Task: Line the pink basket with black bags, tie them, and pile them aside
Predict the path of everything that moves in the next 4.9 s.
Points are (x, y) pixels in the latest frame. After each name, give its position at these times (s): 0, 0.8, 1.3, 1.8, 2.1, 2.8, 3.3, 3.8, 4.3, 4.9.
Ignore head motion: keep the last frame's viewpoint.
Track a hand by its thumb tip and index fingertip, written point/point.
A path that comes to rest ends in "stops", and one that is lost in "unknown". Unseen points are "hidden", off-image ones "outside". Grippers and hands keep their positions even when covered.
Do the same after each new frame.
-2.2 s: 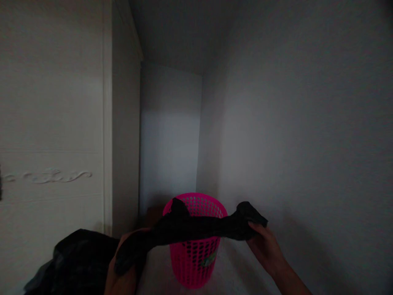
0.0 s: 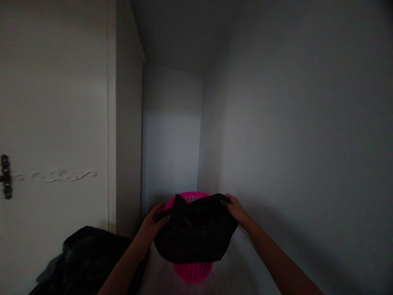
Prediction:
black plastic trash bag: (195, 230) (191, 236) (189, 239) (183, 237) (185, 238) stops

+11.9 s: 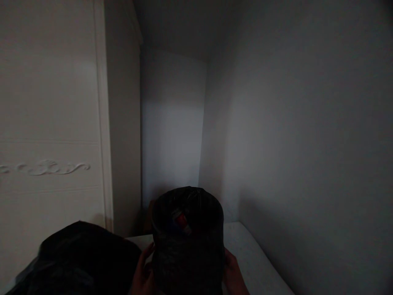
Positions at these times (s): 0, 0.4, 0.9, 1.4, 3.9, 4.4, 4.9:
black plastic trash bag: (188, 241) (188, 241) (188, 241) (189, 241) (183, 230) (182, 220) (183, 216)
left hand: (157, 262)/(154, 245) (158, 262)/(154, 244) (156, 261)/(154, 244) (157, 261)/(154, 244) (160, 250)/(148, 229) (160, 238)/(150, 222) (163, 217)/(157, 218)
right hand: (212, 256)/(207, 247) (213, 255)/(207, 247) (213, 255)/(208, 247) (213, 255)/(208, 247) (218, 243)/(227, 218) (221, 229)/(222, 216) (208, 240)/(219, 215)

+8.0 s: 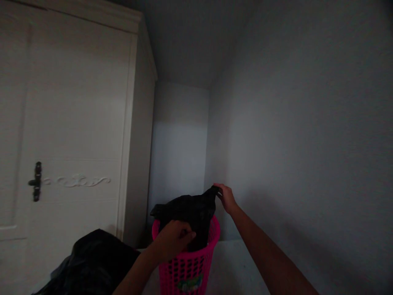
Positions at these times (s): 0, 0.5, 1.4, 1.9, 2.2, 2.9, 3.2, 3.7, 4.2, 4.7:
black plastic trash bag: (189, 217) (188, 223) (190, 220) (185, 227) (187, 228) (190, 229) (184, 232) stops
left hand: (196, 233)/(192, 242) (159, 201)/(157, 198) (156, 185)/(160, 178) (180, 204)/(180, 202) (178, 199)/(179, 200) (195, 213)/(194, 207) (180, 202)/(179, 207) (190, 207)/(188, 202) (180, 198)/(179, 196) (181, 212)/(180, 205)
right hand: (216, 183)/(214, 186) (212, 196)/(211, 189) (223, 194)/(220, 186) (200, 208)/(201, 193) (216, 209)/(217, 206) unknown

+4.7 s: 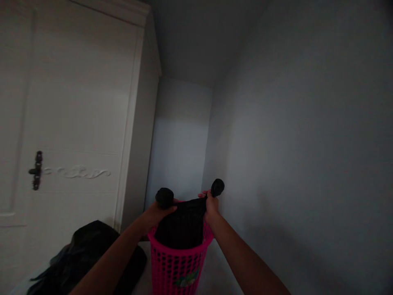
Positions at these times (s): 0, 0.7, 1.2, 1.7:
left hand: (179, 208)/(179, 201) (176, 181)/(180, 189) unknown
right hand: (207, 188)/(204, 193) (195, 185)/(193, 192) (190, 191)/(190, 192) (182, 193)/(179, 203)

